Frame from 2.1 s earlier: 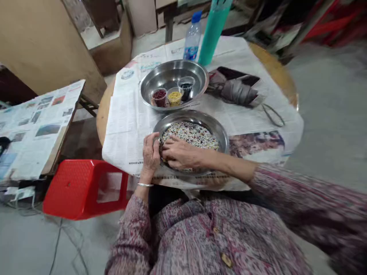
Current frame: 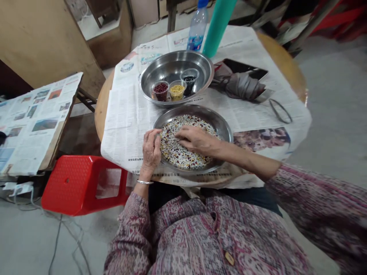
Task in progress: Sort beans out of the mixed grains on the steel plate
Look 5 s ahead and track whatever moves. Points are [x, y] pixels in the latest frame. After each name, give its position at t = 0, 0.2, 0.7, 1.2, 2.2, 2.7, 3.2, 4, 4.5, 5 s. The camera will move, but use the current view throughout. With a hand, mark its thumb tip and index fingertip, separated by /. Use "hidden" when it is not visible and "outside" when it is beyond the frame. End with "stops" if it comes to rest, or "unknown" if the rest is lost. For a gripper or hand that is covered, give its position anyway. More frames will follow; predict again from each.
right hand: [179, 141]/[174, 142] [187, 156]/[182, 159] [180, 136]/[173, 140] [193, 149]/[190, 150] [170, 139]/[170, 139] [200, 134]/[195, 133] [179, 149]/[175, 151] [178, 138]/[180, 130] [185, 157]/[181, 161] unknown

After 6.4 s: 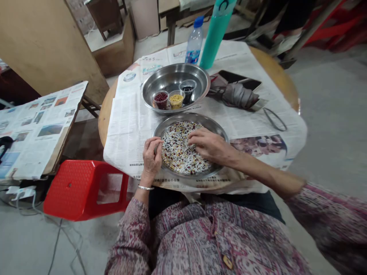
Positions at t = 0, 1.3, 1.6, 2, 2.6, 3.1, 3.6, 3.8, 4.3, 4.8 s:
mixed grains and beans: [186, 147] [191, 127] [191, 127] [197, 136] [196, 133] [205, 136] [207, 139] [203, 139] [206, 134] [200, 139]
left hand: [160, 144]/[164, 143] [230, 167]/[214, 135] [205, 161]/[191, 136] [189, 136]/[180, 125] [206, 151]/[209, 152] [183, 166]/[183, 163] [193, 144]/[194, 135] [198, 151]/[202, 146] [194, 167]/[197, 169] [184, 138]/[189, 137]
right hand: [191, 148]/[186, 151] [216, 107]/[183, 116] [201, 120]/[183, 131] [203, 147]/[206, 152] [224, 142]/[214, 140] [222, 142]/[213, 139] [221, 141]/[213, 138] stops

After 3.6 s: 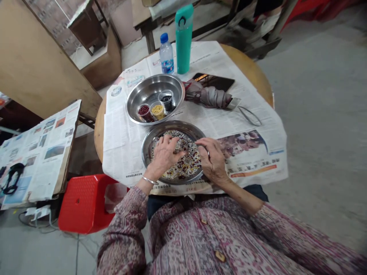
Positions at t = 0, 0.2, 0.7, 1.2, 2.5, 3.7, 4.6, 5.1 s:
mixed grains and beans: [177, 155] [175, 154] [174, 152] [174, 154] [168, 153] stops
left hand: [179, 151]/[179, 143] [185, 157]/[188, 151] [181, 173]/[185, 174] [171, 146]/[176, 144] [189, 154]/[192, 149] [181, 150]/[174, 137] [161, 152]/[170, 146] [176, 155]/[181, 155]

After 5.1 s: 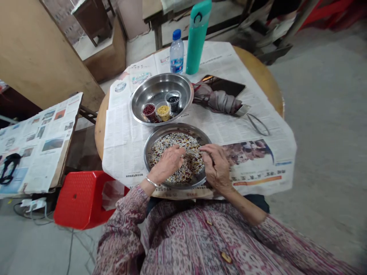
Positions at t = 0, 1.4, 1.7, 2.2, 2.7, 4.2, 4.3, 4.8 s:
left hand: [179, 157]/[185, 158] [187, 166]/[194, 168] [193, 158]/[198, 156] [179, 175]/[178, 159] [176, 144]/[179, 140] [167, 156]/[172, 154] [168, 151]/[172, 148] [201, 168]/[197, 146]

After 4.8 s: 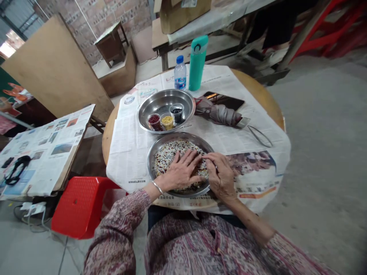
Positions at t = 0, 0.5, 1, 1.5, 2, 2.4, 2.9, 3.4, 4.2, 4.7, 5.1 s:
left hand: [205, 177]/[200, 155] [187, 165]/[178, 146] [202, 184]/[205, 162] [191, 175]/[185, 154] [153, 119]/[157, 120] [156, 119]/[160, 122] [165, 139]/[166, 139] [170, 157]/[171, 154] [175, 179]/[180, 181] [184, 169]/[186, 165] [194, 159]/[200, 153]

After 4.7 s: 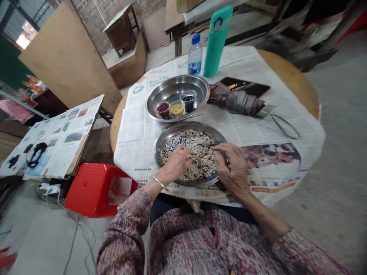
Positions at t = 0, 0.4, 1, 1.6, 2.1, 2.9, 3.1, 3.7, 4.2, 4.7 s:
left hand: [191, 159]/[194, 155] [203, 149]/[210, 143] [169, 155]/[174, 159] [169, 157]/[175, 159] [160, 148]/[157, 144] [161, 147]/[160, 142] stops
right hand: [216, 153]/[212, 152] [216, 153]/[211, 151] [215, 154]/[212, 151] [214, 155]/[212, 153] [208, 160]/[206, 158] [172, 172]/[168, 173] [180, 159]/[179, 161] [164, 164]/[164, 159] [187, 176]/[187, 180] [188, 148]/[191, 140]

